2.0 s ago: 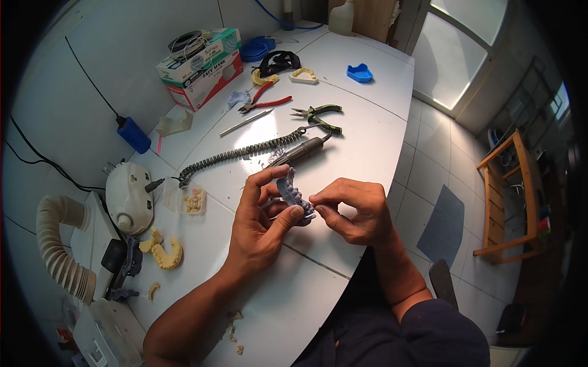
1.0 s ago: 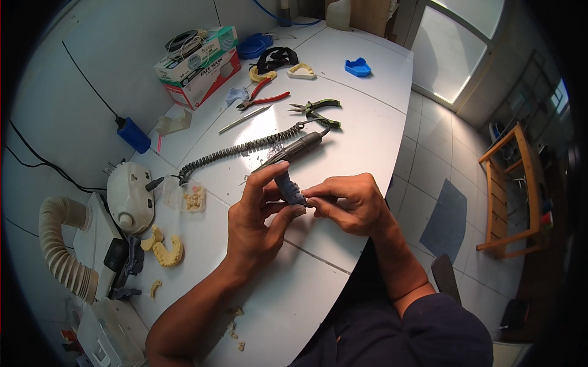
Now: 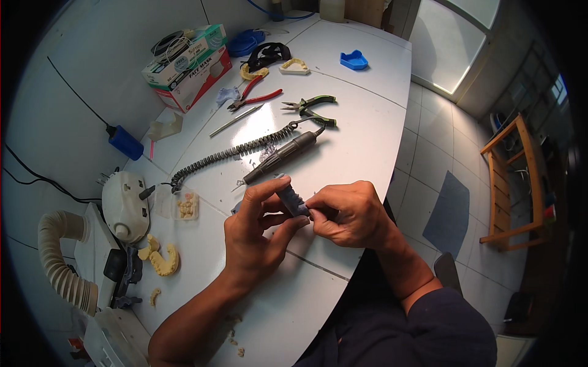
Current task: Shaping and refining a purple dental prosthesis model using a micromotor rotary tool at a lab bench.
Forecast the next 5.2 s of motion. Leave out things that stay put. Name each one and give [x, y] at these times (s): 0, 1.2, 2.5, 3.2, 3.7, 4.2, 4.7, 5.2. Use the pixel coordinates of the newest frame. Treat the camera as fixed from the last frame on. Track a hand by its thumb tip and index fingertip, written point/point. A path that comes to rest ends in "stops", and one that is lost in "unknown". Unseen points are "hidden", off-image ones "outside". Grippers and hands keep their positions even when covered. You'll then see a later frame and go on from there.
purple dental model: [292, 200] [237, 187] [255, 194] [248, 189] [244, 191] [246, 185] [243, 199] [246, 202]
rotary handpiece with coiled cord: [283, 156] [268, 166] [286, 157] [284, 151] [285, 167] [285, 166] [283, 163] [284, 151]
left hand: [300, 220]/[286, 176] [253, 195]/[227, 191] [258, 208]/[253, 187] [255, 200]/[242, 181] [264, 192]/[241, 170] [263, 189]/[242, 164] [260, 199]/[241, 170] [259, 206]/[245, 185]
right hand: [313, 212]/[312, 207] [275, 178]/[267, 162] [284, 182]/[290, 164] [284, 172]/[285, 149] [278, 194]/[302, 172] [274, 193]/[303, 172] [274, 189]/[301, 170] [285, 179]/[298, 163]

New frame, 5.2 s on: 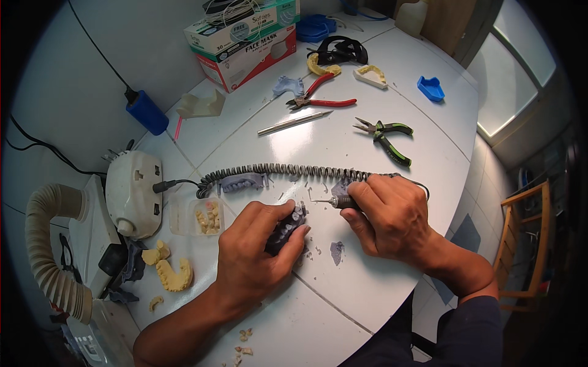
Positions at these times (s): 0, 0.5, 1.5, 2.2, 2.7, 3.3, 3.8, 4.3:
purple dental model: [287, 228] [294, 237] stops
rotary handpiece with coiled cord: [367, 202] [365, 209] [362, 215] stops
left hand: [300, 234]/[290, 208] [303, 248]/[292, 216] [307, 243]/[292, 230] stops
right hand: [340, 213]/[358, 198] [351, 220]/[339, 184] [357, 224]/[328, 199] stops

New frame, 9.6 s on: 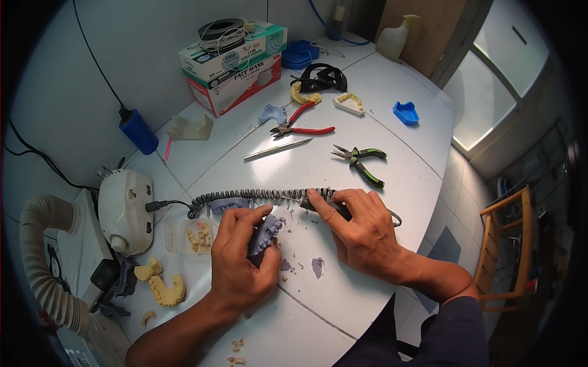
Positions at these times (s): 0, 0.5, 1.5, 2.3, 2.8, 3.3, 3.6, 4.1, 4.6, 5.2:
purple dental model: [265, 236] [265, 223] [265, 221] [262, 226] [269, 226] [276, 233] stops
rotary handpiece with coiled cord: [338, 210] [330, 194] [336, 199] stops
red-handled cutting pliers: [298, 126] [298, 126] [300, 124] [316, 129] [342, 194] [324, 240] [323, 241] stops
silver craft knife: [277, 150] [277, 150] [277, 150] [280, 136] [279, 142] stops
left hand: [267, 244]/[267, 209] [284, 229]/[263, 197] [280, 227]/[268, 197] [274, 230]/[271, 196] [278, 231]/[274, 200] [289, 243]/[281, 209] [291, 244]/[277, 212] [288, 243]/[268, 221] [288, 247]/[276, 224] [288, 245]/[277, 223]
right hand: [338, 222]/[312, 189] [324, 205]/[309, 181] [317, 132]/[305, 104] [325, 142]/[326, 121] [331, 203]/[336, 174] [318, 250]/[321, 218] [316, 252]/[320, 217] [314, 258]/[316, 223] [316, 257]/[318, 228] [319, 255]/[319, 235]

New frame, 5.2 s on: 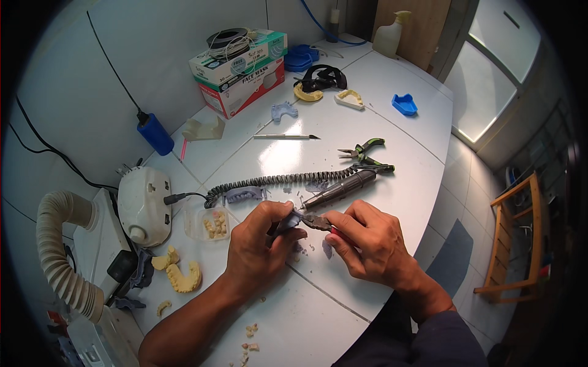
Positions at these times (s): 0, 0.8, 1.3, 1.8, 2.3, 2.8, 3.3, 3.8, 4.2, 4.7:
purple dental model: [288, 223] [289, 223] [288, 228] [287, 226] [287, 226] [288, 227] [287, 227] [279, 214] [273, 214] [269, 225]
red-handled cutting pliers: [332, 228] [333, 226] [331, 227] [330, 229] [332, 228] [332, 229] [332, 229] [337, 225] [337, 223] [341, 218]
left hand: [299, 231]/[287, 208] [299, 237]/[291, 207] [304, 238]/[281, 211] [303, 238]/[280, 213] [302, 239]/[282, 211] [301, 240]/[282, 212] [301, 243]/[286, 210] [290, 227]/[282, 196] [280, 219]/[279, 198] [257, 201]/[278, 203]
right hand: [329, 238]/[328, 219] [329, 237]/[328, 206] [325, 241]/[322, 210] [326, 241]/[325, 218] [326, 241]/[325, 209] [326, 242]/[323, 210] [327, 241]/[325, 214] [332, 236]/[331, 207] [333, 234]/[334, 206] [337, 228]/[338, 202]

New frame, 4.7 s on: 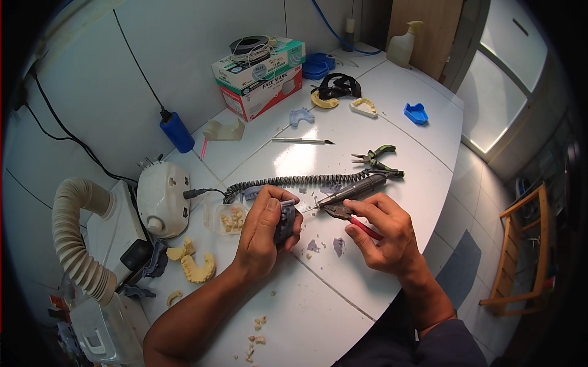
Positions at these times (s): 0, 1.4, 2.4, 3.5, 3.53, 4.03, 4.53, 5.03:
purple dental model: [285, 221] [279, 201] [283, 211] [288, 219] [288, 219] [288, 220] [288, 220] [290, 209]
rotary handpiece with coiled cord: [355, 190] [355, 190] [351, 195] [345, 202] stops
red-handled cutting pliers: [353, 217] [401, 185] [389, 135] stops
left hand: [275, 198]/[294, 201] [289, 204]/[281, 176] [294, 210]/[288, 189] [300, 218]/[291, 202] stops
right hand: [348, 229]/[350, 203] [395, 194]/[396, 178] [339, 214]/[335, 197] [330, 216]/[335, 202] [330, 215]/[335, 202] [328, 216]/[335, 203] [328, 215]/[335, 203] [329, 211]/[338, 197]

